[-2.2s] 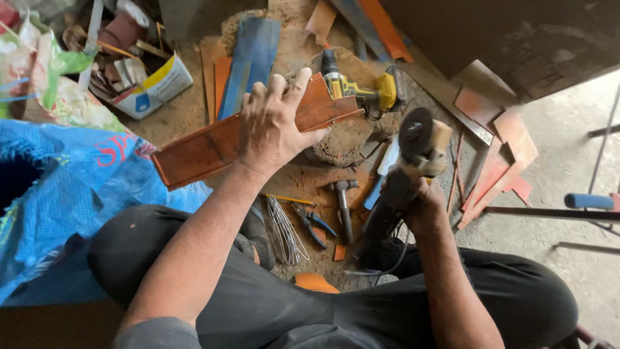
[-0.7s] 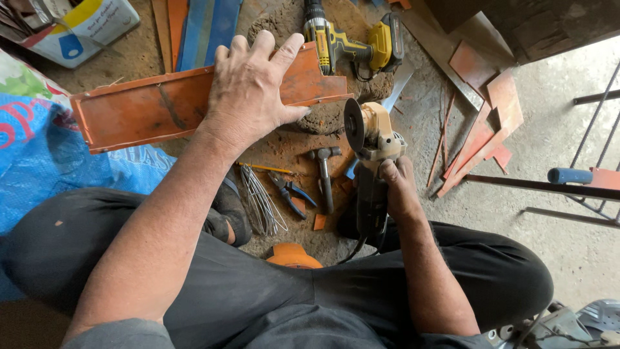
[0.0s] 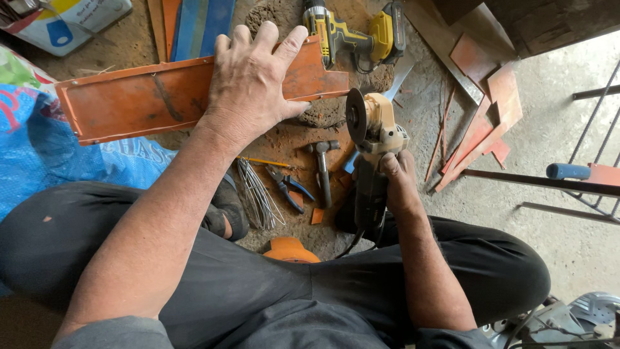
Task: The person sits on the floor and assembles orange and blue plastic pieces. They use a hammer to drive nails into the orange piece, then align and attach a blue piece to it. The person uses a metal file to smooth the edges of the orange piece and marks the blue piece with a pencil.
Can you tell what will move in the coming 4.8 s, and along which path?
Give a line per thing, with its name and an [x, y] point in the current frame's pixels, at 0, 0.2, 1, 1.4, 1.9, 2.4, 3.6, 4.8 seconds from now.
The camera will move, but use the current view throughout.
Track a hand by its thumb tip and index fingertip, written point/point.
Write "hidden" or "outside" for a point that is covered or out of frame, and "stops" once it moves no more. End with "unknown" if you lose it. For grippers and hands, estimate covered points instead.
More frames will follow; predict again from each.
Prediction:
long orange notched plastic piece: [201, 93] [202, 94] [201, 88] [225, 76] [227, 74] [209, 102] [243, 98] [264, 80]
angle grinder: [373, 163] [372, 161] [369, 162] [395, 161] [429, 152] [451, 152] [414, 135] [433, 141]
left hand: [304, 109]/[302, 27] [304, 111]/[302, 30] [301, 118]/[308, 37] [309, 114]/[325, 38] [306, 123]/[334, 56] [297, 138]/[317, 75] [306, 153]/[332, 100] [300, 170]/[347, 110]
right hand: [389, 159]/[365, 152] [388, 158]/[365, 151] [389, 157]/[361, 157] [424, 139]/[400, 132] [422, 147]/[431, 123] [444, 145]/[450, 140] [396, 149]/[414, 124] [347, 136]/[338, 130]

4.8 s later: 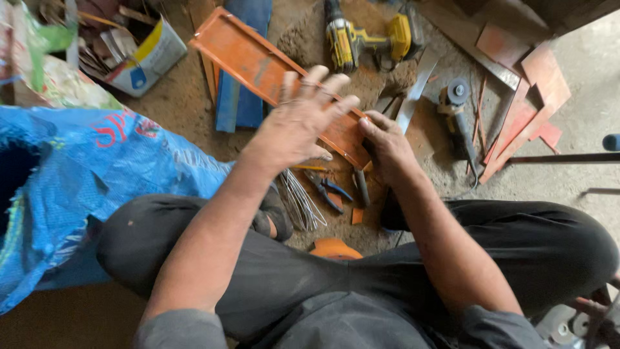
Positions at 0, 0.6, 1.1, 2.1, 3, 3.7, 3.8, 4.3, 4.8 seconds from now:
long orange notched plastic piece: [286, 87] [285, 35] [263, 36] [259, 41] [299, 43] [309, 40] [306, 41] [305, 35] [291, 27]
yellow cordless drill: [371, 41] [371, 41] [371, 41] [385, 75] [439, 174] [436, 179] [440, 175] [425, 166] [447, 91]
left hand: [326, 157]/[355, 96] [238, 56]/[308, 42] [228, 48]/[293, 36] [229, 35]/[273, 30] [273, 38]/[311, 44] [289, 36]/[317, 43] [285, 37]/[316, 45] [285, 33]/[314, 41] [273, 34]/[302, 43]
right hand: [363, 122]/[355, 119] [349, 139]/[342, 128] [339, 148]/[329, 139] [381, 91]/[384, 61] [430, 180]/[434, 168] [430, 182]/[431, 173] [434, 181]/[435, 172] [419, 188]/[424, 171] [433, 117]/[438, 90]

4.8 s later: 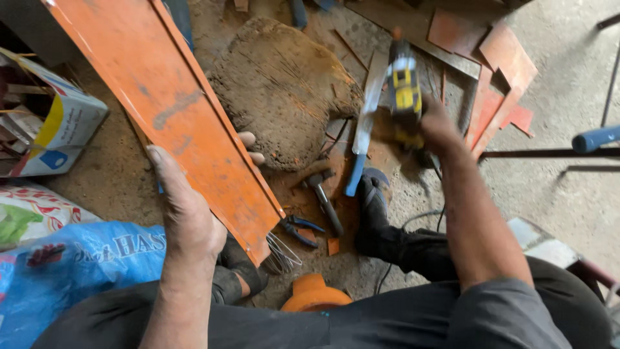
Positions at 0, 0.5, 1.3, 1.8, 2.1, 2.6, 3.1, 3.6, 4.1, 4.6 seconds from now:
long orange notched plastic piece: [179, 116] [177, 126] [173, 126] [145, 124] [157, 127] [157, 135] [156, 167] [147, 190] [181, 209] [215, 207]
yellow cordless drill: [409, 105] [376, 54] [375, 46] stops
ball-peen hammer: [323, 200] [323, 200] [323, 200] [323, 200] [328, 194] [339, 206] outside outside [430, 339] [443, 316]
left hand: [146, 154]/[208, 117] [155, 156]/[210, 133] [145, 142]/[186, 118] [101, 150]/[176, 108] [181, 152]/[184, 124] [210, 164]/[200, 141] [208, 184]/[188, 158] [216, 206]/[200, 180] [245, 218]/[240, 196] [258, 217]/[278, 214]
right hand: [401, 124]/[402, 91] [372, 67]/[373, 49] [399, 83]/[402, 78] [335, 180]/[339, 173] [325, 182]/[332, 173] [326, 188]/[332, 189] [345, 226]/[342, 204] [334, 231]/[339, 209] [361, 219]/[366, 203] [369, 208]/[378, 190]

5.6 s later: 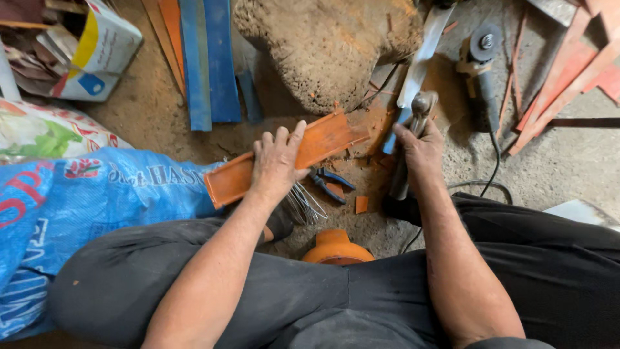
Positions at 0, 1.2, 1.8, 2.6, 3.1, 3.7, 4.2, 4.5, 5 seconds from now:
long orange notched plastic piece: [286, 158] [277, 139] [275, 138] [273, 136] [272, 135] [276, 136] [273, 134] [277, 126] [276, 129]
ball-peen hammer: [414, 136] [358, 121] [352, 117] [352, 112] [350, 111] [368, 106] [382, 109] [379, 113] [366, 118]
left hand: [307, 174]/[302, 120] [298, 146]/[299, 102] [301, 148]/[299, 99] [288, 138]/[299, 98] [288, 139]/[298, 98] [303, 148]/[300, 100] [300, 142]/[278, 94] [306, 134]/[273, 88] [304, 137]/[279, 89]
right hand: [396, 125]/[403, 125] [356, 115]/[355, 118] [351, 115]/[349, 107] [351, 112]/[351, 106] [348, 109]/[352, 115] [369, 98]/[366, 106] [383, 98]/[378, 107] [380, 110]/[375, 114] [365, 116]/[362, 116]

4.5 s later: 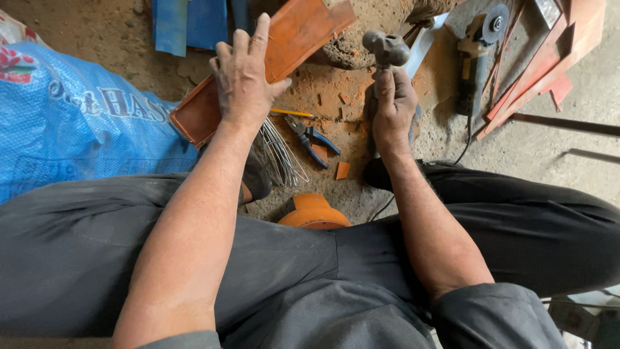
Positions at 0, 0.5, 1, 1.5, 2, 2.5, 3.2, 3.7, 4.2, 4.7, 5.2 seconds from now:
long orange notched plastic piece: [257, 68] [254, 72] [255, 74] [255, 70] [256, 72] [257, 78] [256, 75] [276, 51] [306, 48] [318, 50] [364, 42]
ball-peen hammer: [385, 80] [369, 82] [356, 82] [357, 76] [358, 78] [360, 84] [372, 79] [376, 122] [353, 142] [335, 172] [335, 172]
left hand: [287, 88]/[263, 15] [284, 91]/[269, 19] [282, 88]/[270, 19] [280, 87]/[268, 18] [281, 88]/[271, 19] [281, 89]/[270, 18] [282, 92]/[266, 23] [297, 77]/[260, 7] [320, 79]/[293, 8] [313, 33]/[331, 31] [173, 41]/[151, 39]
right hand: [386, 76]/[376, 81] [369, 79]/[362, 80] [352, 75]/[353, 85] [357, 78]/[358, 65] [357, 74]/[354, 75] [358, 75]/[358, 59] [371, 74]/[363, 83] [367, 112]/[376, 112] [344, 145]/[355, 132] [348, 103]/[339, 96] [360, 91]/[363, 81]

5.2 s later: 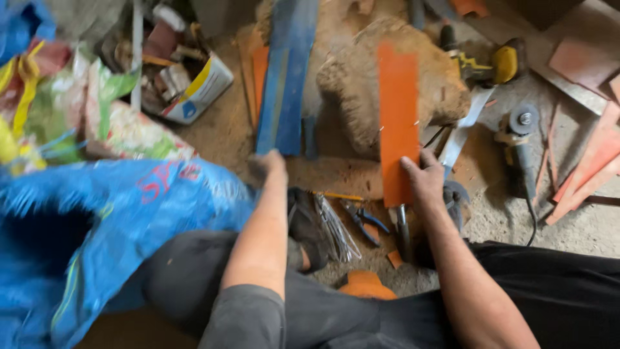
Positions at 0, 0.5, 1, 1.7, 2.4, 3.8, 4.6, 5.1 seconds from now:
long orange notched plastic piece: [399, 124] [378, 135] [378, 136] [380, 145] [474, 127] [352, 178] [348, 172] [338, 130]
narrow blue plastic strip: [275, 82] [269, 83] [269, 84] [291, 38] [486, 193] [422, 169] [423, 164] [391, 194]
left hand: [274, 145]/[262, 146] [266, 149]/[262, 153] [265, 152]/[261, 156] [249, 115]/[247, 114] [396, 265]/[399, 273] [354, 157]/[350, 121] [349, 146]/[345, 115] [324, 129]/[325, 119]
right hand: [402, 158]/[405, 150] [392, 165]/[395, 158] [390, 168]/[394, 163] [395, 171]/[412, 151] [488, 195]/[467, 175] [428, 196]/[430, 170] [418, 199]/[439, 150] [399, 200]/[398, 186]

